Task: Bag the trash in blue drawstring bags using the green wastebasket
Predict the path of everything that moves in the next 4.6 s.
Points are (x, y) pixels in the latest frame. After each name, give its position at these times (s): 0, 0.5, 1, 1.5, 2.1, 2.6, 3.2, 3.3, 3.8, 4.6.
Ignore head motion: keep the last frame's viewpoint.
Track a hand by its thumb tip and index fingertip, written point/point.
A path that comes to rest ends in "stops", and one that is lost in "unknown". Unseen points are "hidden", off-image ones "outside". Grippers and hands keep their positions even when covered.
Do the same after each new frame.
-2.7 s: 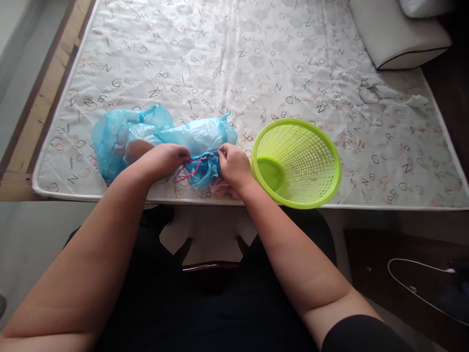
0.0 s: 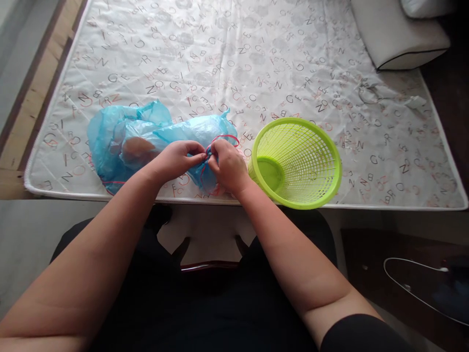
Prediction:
left hand: (209, 158)/(205, 160) (209, 155)/(201, 160) (206, 156)/(202, 160) (209, 154)/(208, 154) (209, 149)/(204, 154) (209, 160)/(206, 157) (201, 147)/(195, 151) (187, 132)/(181, 140) (198, 126)/(201, 137) (212, 150)/(209, 149)
right hand: (212, 155)/(210, 156) (209, 152)/(206, 154) (216, 153)/(214, 155) (210, 151)/(210, 155) (211, 151)/(210, 153) (218, 145)/(216, 149) (222, 139)/(222, 134) (223, 137)/(223, 132) (230, 134)/(227, 132) unknown

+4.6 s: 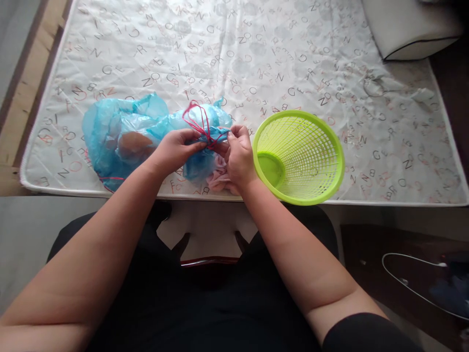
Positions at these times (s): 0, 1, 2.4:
left hand: (210, 144)/(207, 143) (189, 143)/(185, 143) (206, 148)/(201, 139)

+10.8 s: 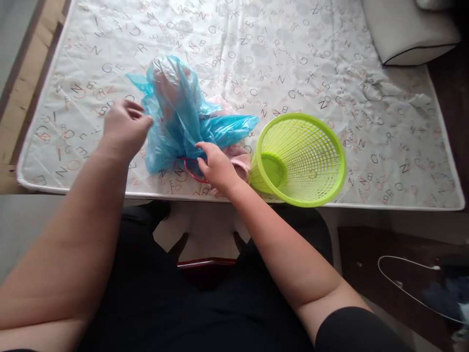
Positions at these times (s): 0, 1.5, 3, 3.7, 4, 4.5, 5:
blue drawstring bag: (218, 135) (234, 133) stops
blue drawstring bag with brown item: (170, 110) (174, 98) (163, 111) stops
left hand: (157, 124)/(146, 115) (166, 126)/(170, 125) unknown
right hand: (198, 158)/(192, 145) (203, 149)/(195, 145) (200, 137)/(205, 143) (201, 142)/(203, 143) (204, 138)/(206, 141) (202, 137)/(208, 142) (204, 136)/(209, 138)

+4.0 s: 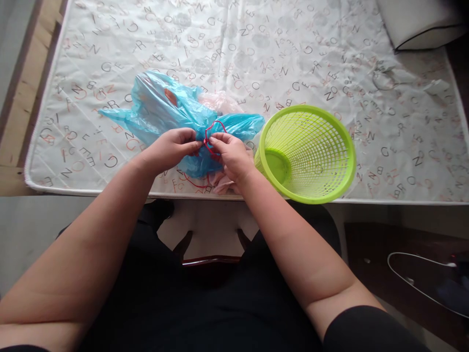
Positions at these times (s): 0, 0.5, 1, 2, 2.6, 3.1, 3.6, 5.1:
left hand: (204, 147)/(196, 149) (203, 148)/(195, 150) (197, 145)/(197, 146) (192, 132)/(189, 130) (202, 140)/(201, 141) (196, 138)/(195, 136) (197, 136)/(198, 126) (201, 127)/(197, 136)
right hand: (205, 135)/(207, 138) (203, 134)/(209, 139) (205, 133)/(211, 135) (207, 131)/(212, 136) (202, 134)/(206, 139) (215, 131)/(216, 135) (211, 133)/(214, 136) (198, 141)/(195, 132)

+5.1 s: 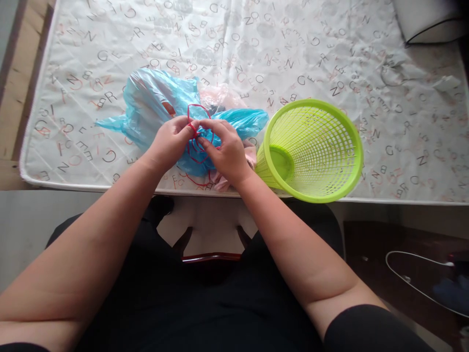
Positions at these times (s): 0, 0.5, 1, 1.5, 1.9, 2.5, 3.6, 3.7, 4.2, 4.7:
blue drawstring bag with brown item: (158, 108) (169, 117) (170, 118) (161, 108) (161, 109) (172, 115) (166, 117) (168, 120) (161, 110) (161, 118)
left hand: (203, 121)/(198, 130) (167, 95)/(177, 118) (152, 86)/(129, 103) (210, 129)/(200, 128) (203, 125)/(198, 130) (137, 69)/(157, 100) (163, 89)/(185, 105) (148, 97)/(155, 103) (198, 139)/(197, 137) (102, 103)/(99, 78)
right hand: (199, 136)/(196, 126) (223, 127)/(221, 128) (218, 130)/(216, 125) (207, 131)/(207, 132) (206, 130)/(208, 128) (217, 123)/(216, 130) (198, 146)/(196, 146) (204, 139)/(203, 141) (209, 124)/(212, 129) (207, 138)/(208, 140)

